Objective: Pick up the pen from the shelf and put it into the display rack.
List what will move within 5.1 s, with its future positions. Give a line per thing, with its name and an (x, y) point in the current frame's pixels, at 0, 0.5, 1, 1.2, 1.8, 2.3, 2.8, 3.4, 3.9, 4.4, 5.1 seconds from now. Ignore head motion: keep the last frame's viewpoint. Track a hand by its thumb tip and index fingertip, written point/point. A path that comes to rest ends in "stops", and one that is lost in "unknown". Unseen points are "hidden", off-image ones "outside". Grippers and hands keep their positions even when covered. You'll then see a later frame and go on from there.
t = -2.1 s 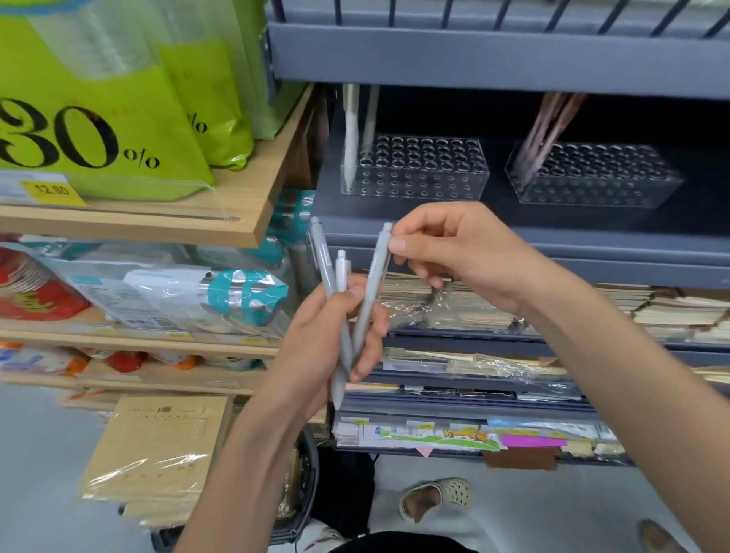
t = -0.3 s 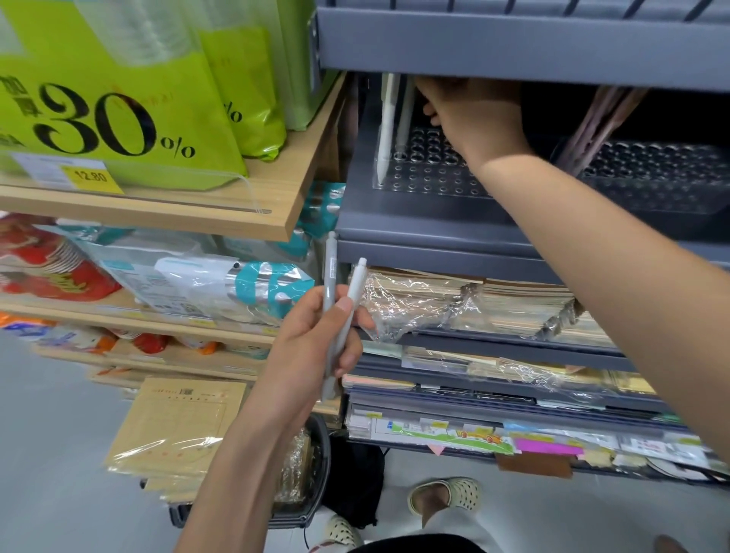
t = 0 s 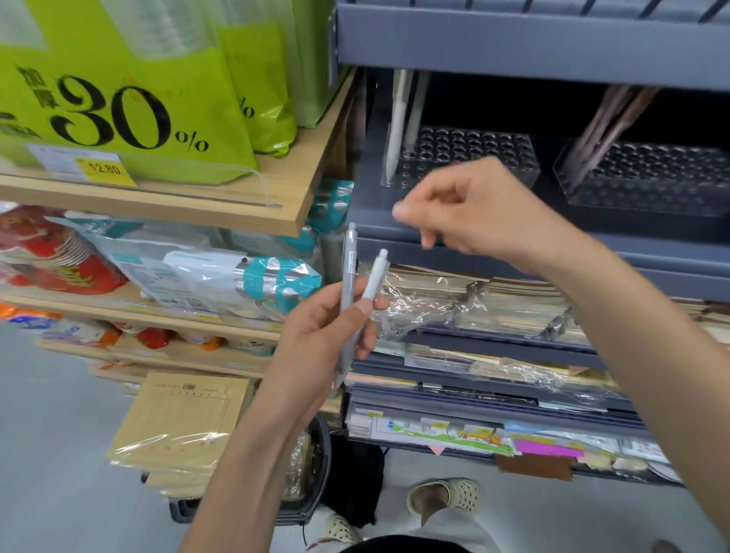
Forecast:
white pen: (367, 299) (427, 265) (466, 111) (439, 115) (413, 125) (421, 114) (421, 114) (421, 114) hidden hidden hidden
grey pen: (348, 285) (390, 282) (375, 269) (370, 275) (371, 278) (386, 254) (430, 202) (429, 119) (412, 131) (412, 133) (420, 137)
left hand: (365, 304)/(382, 293) (396, 301)/(421, 309) (375, 284)/(396, 283) (363, 277)/(366, 300) (368, 282)/(381, 289) (379, 267)/(382, 261) (385, 250)/(396, 237) (398, 258)/(389, 219) (398, 258)/(390, 219) (396, 257)/(390, 217) (371, 271)/(373, 232)
right hand: (393, 208)/(402, 224) (455, 199)/(454, 206) (512, 86)/(504, 87) (473, 84)/(470, 89) (418, 66)/(423, 93) (411, 218)/(405, 214) (447, 184)/(445, 175) (455, 70)/(454, 89) (415, 70)/(420, 94) (417, 88)/(430, 105) (540, 188)/(531, 191)

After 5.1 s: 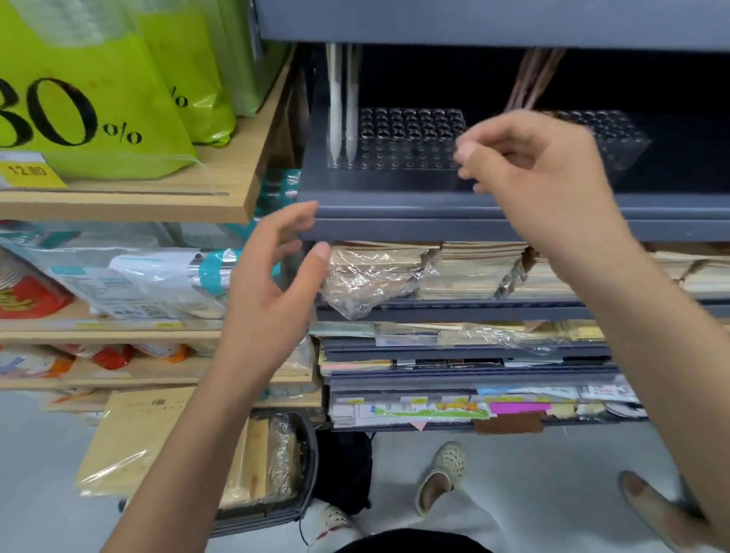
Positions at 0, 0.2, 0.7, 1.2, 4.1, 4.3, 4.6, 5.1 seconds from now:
left hand: (321, 242)/(319, 206) (317, 344)/(330, 333) (402, 540)/(409, 548) (549, 540)/(560, 545) unknown
right hand: (464, 147)/(456, 151) (516, 313)/(510, 312) outside outside outside outside outside outside

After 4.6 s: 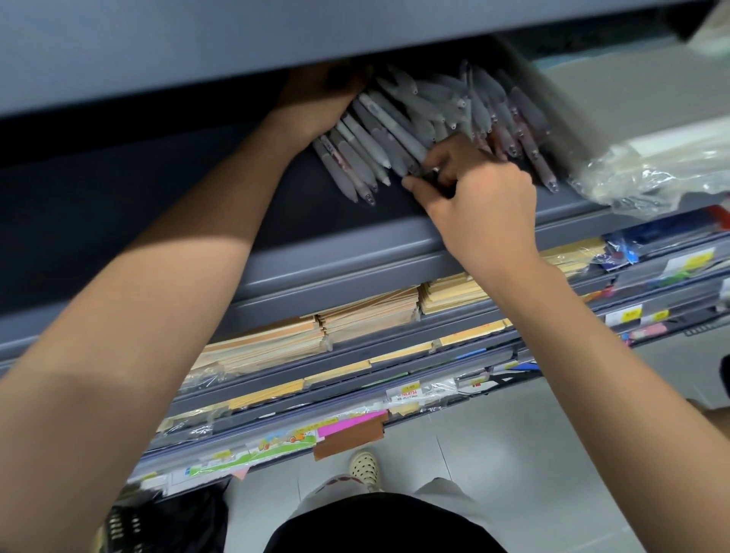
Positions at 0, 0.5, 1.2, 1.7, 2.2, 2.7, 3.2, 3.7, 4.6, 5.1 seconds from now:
bunch of pink and grey pens: (359, 146) (363, 145) (371, 152) (367, 154) (370, 157) (346, 163) (309, 162) (293, 168) (291, 208) (265, 482)
pale grey pen: hidden hidden hidden (464, 151) (448, 138) (457, 124) (492, 92) (529, 132) (494, 145) (488, 320)
white pen: hidden (400, 132) (416, 148) (402, 147) (393, 156) (356, 169) (329, 158) (292, 174) (291, 223) (258, 539)
left hand: (370, 71)/(361, 83) (344, 59)/(332, 62) (410, 126)/(389, 137) (412, 130)/(379, 133) (392, 155)/(377, 169) (363, 161)/(343, 184) (329, 153)/(335, 129) (317, 177)/(309, 183) (319, 212)/(325, 220) (344, 504)/(309, 432)
right hand: (407, 172)/(429, 164) (426, 167)/(439, 137) (460, 149)/(448, 147) (477, 88)/(466, 86) (455, 72)/(466, 33) (457, 32)/(457, 45) (517, 15)/(536, 2) (511, 62)/(504, 77) (505, 157)/(493, 169) (482, 302)/(442, 286)

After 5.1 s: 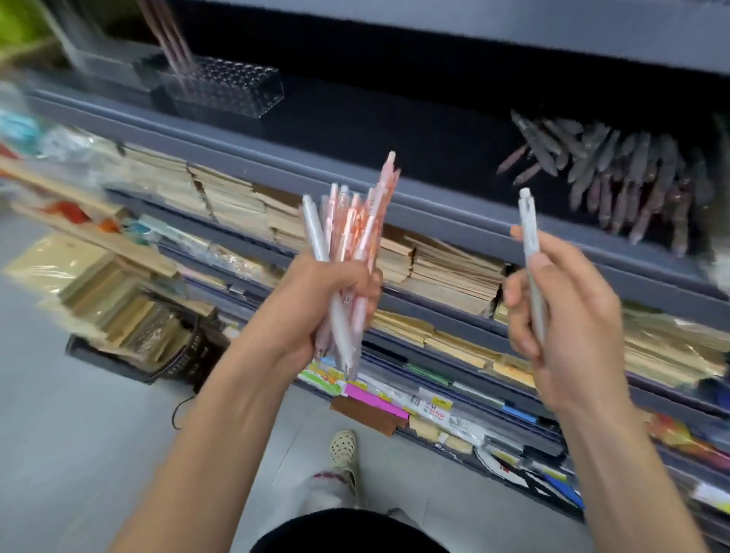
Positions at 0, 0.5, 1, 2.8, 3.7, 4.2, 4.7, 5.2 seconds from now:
bunch of pink and grey pens: (346, 262) (58, 338) outside outside (20, 102) (55, 114) (47, 106) (54, 118)
pale grey pen: (533, 265) (228, 266) (76, 188) (110, 26) stops
pink pen: (372, 234) (92, 296) outside (19, 83) (60, 89) (121, 63) (163, 32) (151, 41)
white pen: (327, 279) (44, 368) outside outside (8, 110) (42, 122) (34, 116) (39, 127)
left hand: (375, 299)/(378, 267) (101, 355)/(108, 325) outside outside (23, 119)/(35, 109) (56, 126)/(78, 121) (62, 125)/(61, 113) (65, 133)/(74, 126)
right hand: (537, 255)/(515, 225) (214, 258)/(196, 256) (74, 189)/(42, 185) outside/(130, 7) (44, 55)/(63, 61) (117, 33)/(112, 30) (162, 18)/(161, 6) outside/(145, 21)

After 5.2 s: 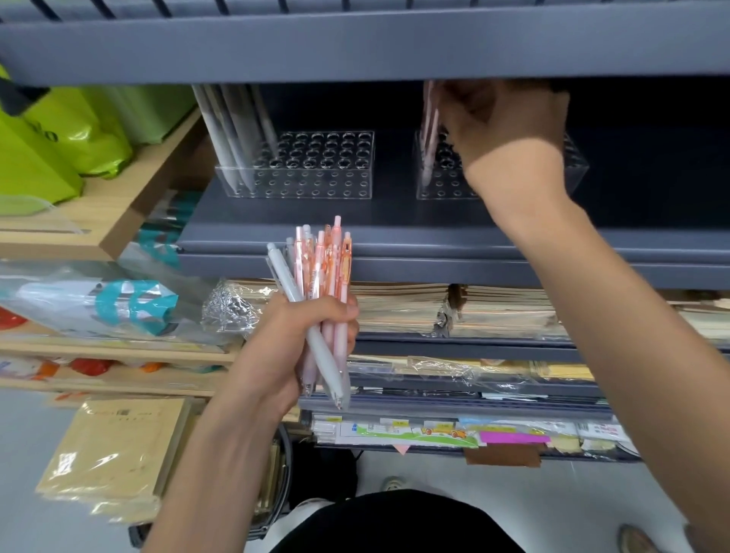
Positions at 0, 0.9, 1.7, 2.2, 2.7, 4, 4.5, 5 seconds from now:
bunch of pink and grey pens: (323, 299) (324, 292) (350, 279) (359, 281) (361, 276) (381, 270) (366, 277) (365, 283)
pink pen: hidden (347, 281) (532, 120) (484, 121) (447, 122) (447, 122) hidden hidden
pink and orange pen: hidden hidden hidden hidden hidden (490, 116) (470, 121) (450, 126)
pink pen: hidden hidden hidden hidden hidden (391, 253) (377, 259) (376, 267)
white pen: (306, 323) (306, 317) (336, 302) (345, 304) (345, 301) (364, 292) (352, 301) (347, 311)
left hand: (360, 317)/(359, 300) (362, 303)/(354, 290) (388, 287)/(379, 280) (396, 289)/(395, 281) (400, 284)/(386, 270) (422, 270)/(420, 267) (409, 274)/(396, 267) (416, 289)/(393, 260)
right hand: (438, 80)/(440, 113) (343, 243)/(351, 248) (600, 113)/(608, 94) unknown

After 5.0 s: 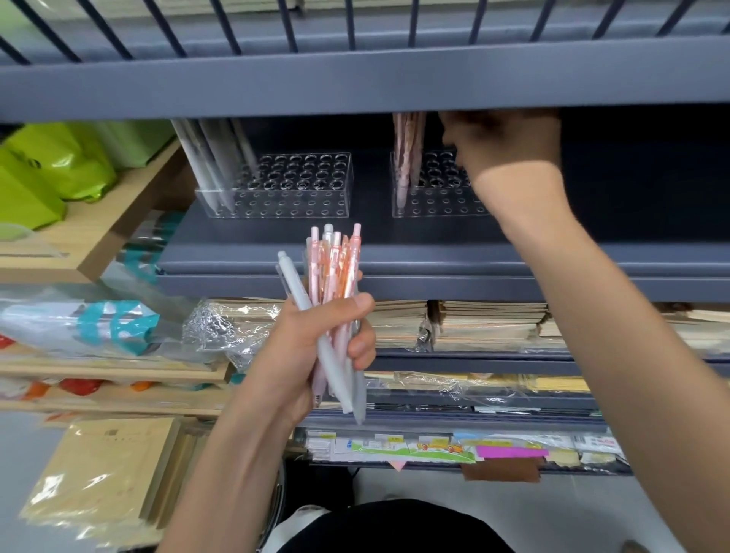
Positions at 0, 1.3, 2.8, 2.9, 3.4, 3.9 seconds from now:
bunch of pink and grey pens: (334, 302) (333, 295) (327, 313) (322, 315) (266, 312) (168, 333)
pink pen: (349, 285) (444, 144) (420, 153) stops
white pen: (316, 331) (318, 317) (307, 331) (302, 333) (255, 322) (245, 213)
left hand: (382, 308)/(364, 278) (363, 305)/(363, 277) (358, 340)/(360, 309) (352, 341)/(352, 310) (215, 240)/(321, 293) (177, 285)/(224, 297)
right hand: (443, 106)/(445, 118) (492, 115)/(477, 129) (290, 259)/(295, 265) (282, 269)/(292, 271) (255, 250)/(255, 249) (270, 157)/(252, 151)

